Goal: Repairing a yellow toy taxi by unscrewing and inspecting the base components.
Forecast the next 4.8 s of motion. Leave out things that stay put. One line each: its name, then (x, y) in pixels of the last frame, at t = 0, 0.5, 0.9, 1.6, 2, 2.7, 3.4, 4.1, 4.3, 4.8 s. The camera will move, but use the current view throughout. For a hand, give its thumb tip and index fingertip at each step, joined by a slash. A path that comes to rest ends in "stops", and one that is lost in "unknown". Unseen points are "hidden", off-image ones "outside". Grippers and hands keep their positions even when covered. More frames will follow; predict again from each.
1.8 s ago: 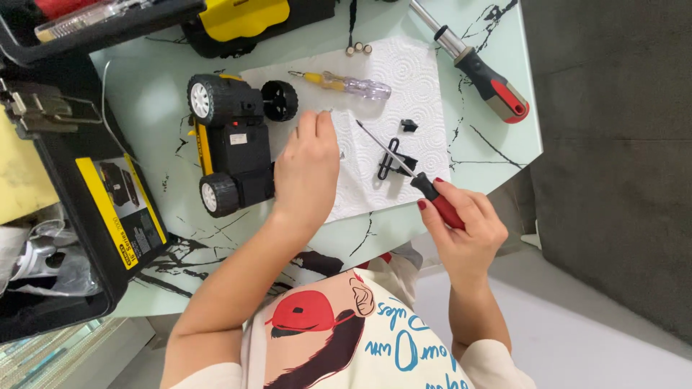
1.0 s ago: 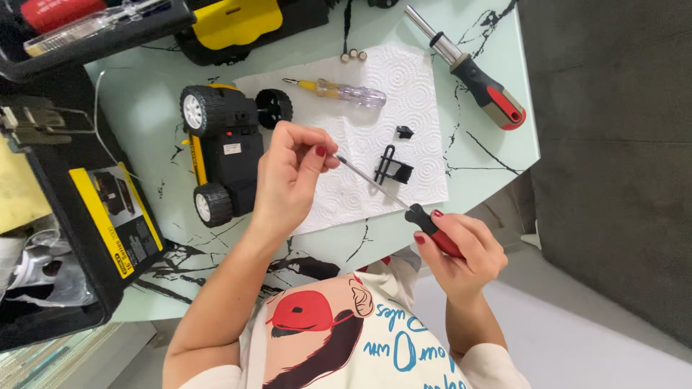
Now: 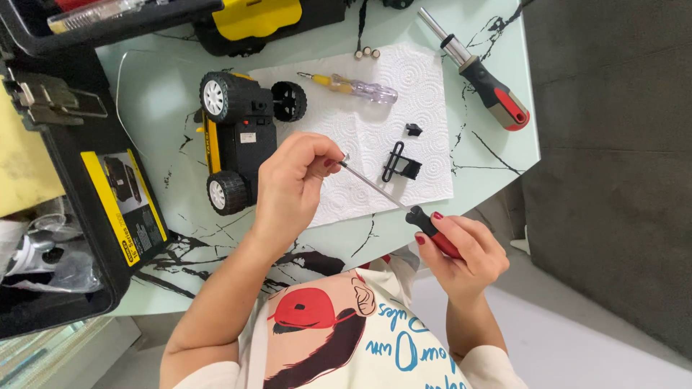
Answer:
yellow and black toy taxi: (247, 140) (247, 140) (247, 140) (247, 140) (231, 143) (272, 134) (233, 112) (216, 114) (220, 116) (235, 122)
red-handled Phillips screwdriver: (412, 213) (410, 214) (407, 220) (409, 224) (421, 217) (420, 218) (401, 239) (358, 225) stops
tiny metal screw: (339, 162) (335, 164) (335, 168) (336, 173) (352, 161) (350, 166) (321, 193) (280, 177) (282, 178) (290, 177)
left hand: (328, 156)/(334, 153) (329, 160)/(331, 155) (324, 170)/(333, 167) (242, 150)/(197, 130) (184, 158)/(133, 150) (263, 150)/(242, 138) (223, 141)/(226, 107) (223, 152)/(197, 113) (228, 156)/(208, 116) (252, 164)/(227, 131)
right hand: (420, 230)/(439, 218) (419, 232)/(436, 219) (419, 234)/(432, 227) (420, 241)/(436, 232) (432, 237)/(450, 228) (427, 238)/(449, 228) (415, 254)/(433, 245) (379, 239)/(382, 235) (376, 239)/(381, 233) (375, 239)/(377, 230)

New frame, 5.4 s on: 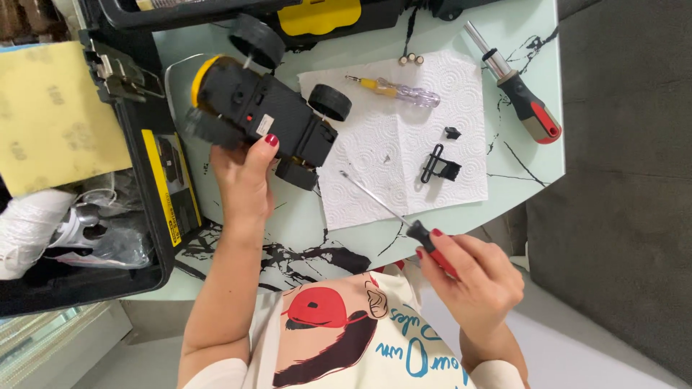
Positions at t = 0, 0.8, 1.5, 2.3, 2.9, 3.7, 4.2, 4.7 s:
yellow and black toy taxi: (265, 110) (285, 117) (285, 117) (285, 117) (285, 116) (267, 115) (264, 135) (268, 135)
red-handled Phillips screwdriver: (411, 227) (425, 229) (421, 242) (417, 247) (423, 227) (410, 247) (402, 243) (391, 232)
tiny metal screw: (342, 173) (354, 178) (342, 196) (341, 203) (349, 175) (331, 194) (337, 179) hidden
left hand: (268, 141)/(244, 111) (284, 176)/(203, 142) (328, 196)/(332, 184) (328, 201)/(327, 182) (256, 136)/(228, 116) (277, 148)/(267, 112) (283, 175)/(268, 136) (288, 171)/(275, 138)
right hand: (425, 245)/(437, 235) (439, 250)/(457, 236) (434, 259)/(454, 246) (430, 263)/(451, 247) (434, 250)/(464, 240) (432, 269)/(454, 257) (417, 270)/(437, 258) (406, 259)/(424, 245)

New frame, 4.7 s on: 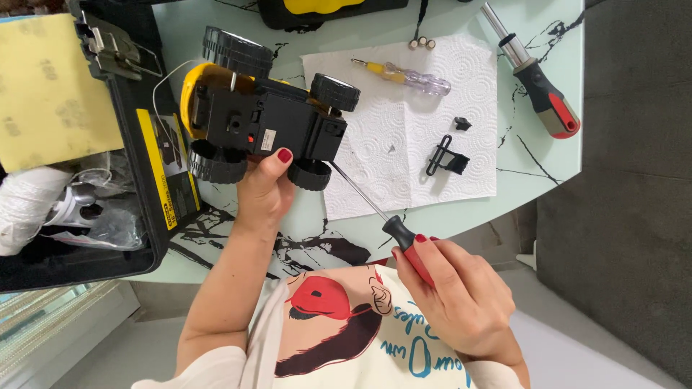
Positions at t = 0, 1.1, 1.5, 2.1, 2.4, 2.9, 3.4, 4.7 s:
yellow and black toy taxi: (267, 117) (278, 117) (276, 113) (273, 113) (280, 111) (272, 108) (276, 109) (267, 106)
red-handled Phillips screwdriver: (390, 223) (378, 206) (375, 208) (378, 207) (376, 202) (377, 200) (379, 201) (376, 190)
left hand: (286, 156)/(274, 121) (296, 155)/(280, 121) (290, 150)/(272, 116) (289, 148)/(273, 119) (296, 148)/(283, 121) (290, 139)/(267, 113) (294, 138)/(275, 113) (286, 135)/(263, 111)
right hand: (405, 252)/(424, 238) (390, 244)/(419, 213) (415, 240)/(397, 229) (397, 246)/(408, 237) (389, 237)/(414, 213) (419, 229)/(400, 228) (398, 240)/(403, 219) (430, 226)/(407, 219)

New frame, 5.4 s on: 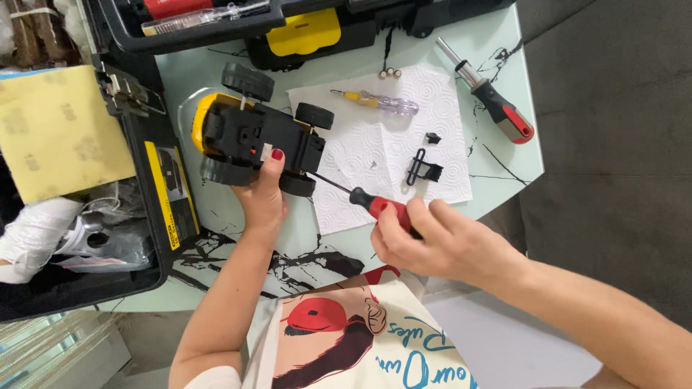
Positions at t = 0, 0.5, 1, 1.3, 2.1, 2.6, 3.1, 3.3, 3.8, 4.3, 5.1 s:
yellow and black toy taxi: (259, 135) (273, 144) (265, 137) (266, 141) (270, 141) (271, 141) (255, 137) (261, 137) (296, 161) (278, 162) (311, 179)
red-handled Phillips screwdriver: (361, 198) (366, 199) (364, 196) (363, 197) (363, 194) (366, 197) (417, 200) (434, 196) (461, 199) (441, 200) (388, 211)
left hand: (277, 155)/(257, 139) (293, 168)/(273, 148) (282, 159)/(265, 145) (282, 160)/(263, 143) (288, 160)/(272, 145) (291, 161)/(259, 145) (267, 157)/(251, 138) (261, 155)/(255, 133) (296, 184)/(287, 156) (271, 180)/(273, 157) (302, 194)/(303, 167)
right hand: (406, 213)/(387, 212) (384, 224)/(374, 192) (409, 209)/(392, 206) (385, 225)/(383, 195) (403, 206)/(377, 194) (385, 210)/(380, 201) (448, 233)/(450, 199) (463, 225)/(466, 198) (481, 227)/(488, 204) (466, 223)/(470, 201) (400, 177)/(391, 164)

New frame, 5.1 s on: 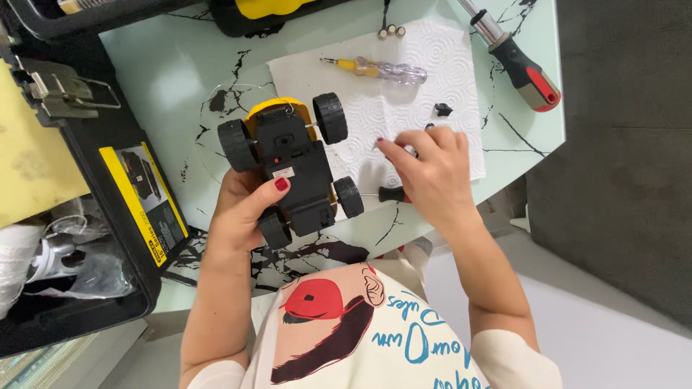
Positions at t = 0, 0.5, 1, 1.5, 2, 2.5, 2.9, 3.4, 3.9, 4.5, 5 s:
yellow and black toy taxi: (291, 165) (293, 160) (283, 154) (289, 154) (290, 168) (290, 170) (286, 172) (282, 175) (262, 163) (284, 153) (278, 147)
tiny metal screw: hidden hidden (375, 201) (349, 211) (353, 217) (349, 218) (349, 222) (364, 217) (367, 219) (386, 226) (382, 227)
left hand: (281, 186)/(282, 151) (281, 179)/(284, 146) (263, 161)/(274, 140) (272, 166)/(279, 148) (292, 203)/(272, 150) (292, 205)/(272, 152) (288, 206)/(273, 152) (288, 200)/(238, 146) (278, 191)/(223, 137) (239, 155)/(280, 142) (231, 151)/(270, 133)
right hand: (394, 157)/(383, 144) (386, 143)/(375, 136) (383, 199)/(382, 196) (355, 208)/(359, 203) (361, 216)/(360, 213) (357, 217)/(358, 212) (357, 221)/(356, 214) (366, 219)/(368, 212) (370, 220)/(372, 213) (389, 220)/(397, 218) (386, 222)/(394, 220)

